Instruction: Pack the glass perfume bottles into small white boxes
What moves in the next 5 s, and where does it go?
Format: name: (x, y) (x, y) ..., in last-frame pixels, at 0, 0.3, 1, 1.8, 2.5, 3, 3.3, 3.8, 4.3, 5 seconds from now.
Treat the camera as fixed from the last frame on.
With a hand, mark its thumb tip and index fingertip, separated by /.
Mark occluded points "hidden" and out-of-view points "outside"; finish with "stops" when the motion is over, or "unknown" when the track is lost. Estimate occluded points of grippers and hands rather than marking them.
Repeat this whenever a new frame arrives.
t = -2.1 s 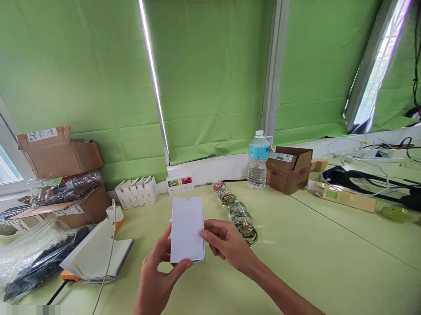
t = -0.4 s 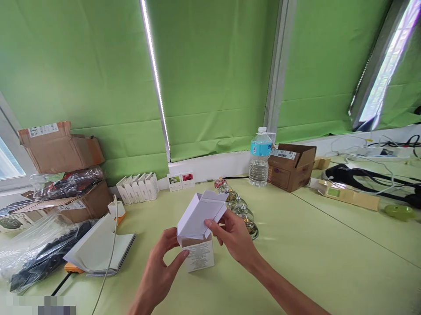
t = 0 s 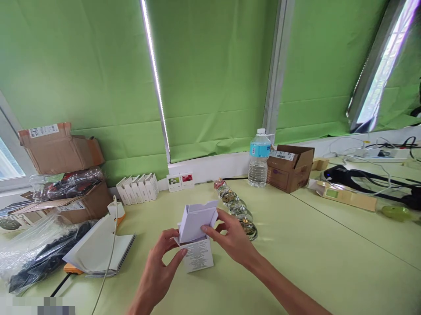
white folded cardboard insert: (197, 224) (196, 226) (194, 231) (194, 235) (192, 236) (190, 232) (186, 223) (185, 215) stops
small white printed box: (197, 254) (197, 255) (198, 255) (197, 254) (195, 253) (194, 247) (189, 237) (187, 228) stops
left hand: (185, 249)/(181, 238) (185, 248)/(181, 236) (185, 249)/(179, 233) (186, 249)/(181, 234) (184, 248)/(180, 235) (190, 258)/(190, 242) (186, 251)/(186, 240) (183, 246)/(181, 232) (178, 235)/(169, 232) (199, 260)/(199, 263)
right hand: (205, 227)/(202, 218) (210, 222)/(207, 208) (212, 225)/(205, 209) (209, 235)/(199, 222) (201, 249)/(201, 249) (204, 245)/(193, 236) (212, 228)/(202, 218) (233, 204)/(225, 199) (257, 215)/(254, 215) (254, 243)/(256, 241)

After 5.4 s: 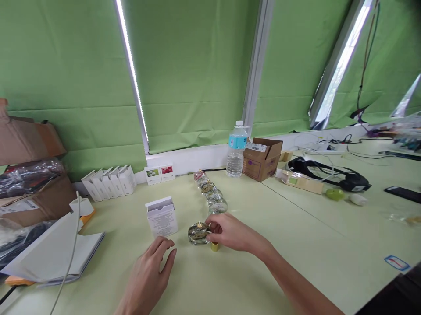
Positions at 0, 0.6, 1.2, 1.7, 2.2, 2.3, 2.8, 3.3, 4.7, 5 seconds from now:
round glass perfume bottle: (199, 233) (186, 239) (183, 242) (179, 244) (178, 245) (179, 245) (176, 246) (181, 245) (184, 242) (184, 242)
small gold sprayer collar: hidden (221, 238) (217, 220) (183, 231) (180, 234) (181, 235) hidden hidden (183, 232) (183, 232)
gold perfume cap: (214, 246) (214, 246) (214, 246) hidden hidden hidden hidden hidden (211, 242) (199, 223)
left hand: (175, 252)/(176, 249) (181, 248)/(179, 235) (180, 252)/(180, 241) stops
right hand: (211, 239)/(208, 235) (216, 224)/(214, 231) (210, 222)/(208, 226) (184, 231)/(178, 231) (185, 234)/(174, 233) (185, 235)/(174, 233) (188, 243)/(178, 227) (183, 230)/(182, 240) (217, 243)/(211, 245) (199, 221)/(193, 215)

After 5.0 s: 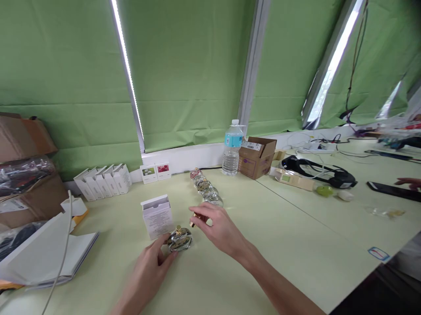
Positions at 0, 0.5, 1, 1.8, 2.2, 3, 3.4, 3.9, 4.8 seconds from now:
small white printed box: (159, 220) (159, 220) (159, 220) (160, 219) (165, 225) (174, 231) (172, 234) (175, 234) (173, 231)
round glass perfume bottle: (180, 240) (177, 242) (177, 242) (177, 245) (176, 227) (174, 238) (171, 239) (173, 237) (170, 235)
gold perfume cap: (195, 220) (179, 225) (177, 230) (177, 234) (194, 221) (186, 236) (184, 238) (183, 236) (179, 230)
left hand: (175, 252)/(175, 240) (172, 253)/(175, 241) (174, 253)/(176, 240) (152, 223)/(150, 208) (156, 236)/(163, 229) (159, 248)/(165, 230) (157, 249)/(166, 231) (159, 249)/(171, 231) (162, 247)/(169, 228)
right hand: (195, 218)/(189, 212) (176, 230)/(174, 225) (178, 235)/(172, 228) (178, 246)/(183, 244) (186, 235)/(183, 221) (183, 243)/(175, 233) (182, 245)/(174, 235) (181, 244)/(174, 230) (177, 245)/(172, 239)

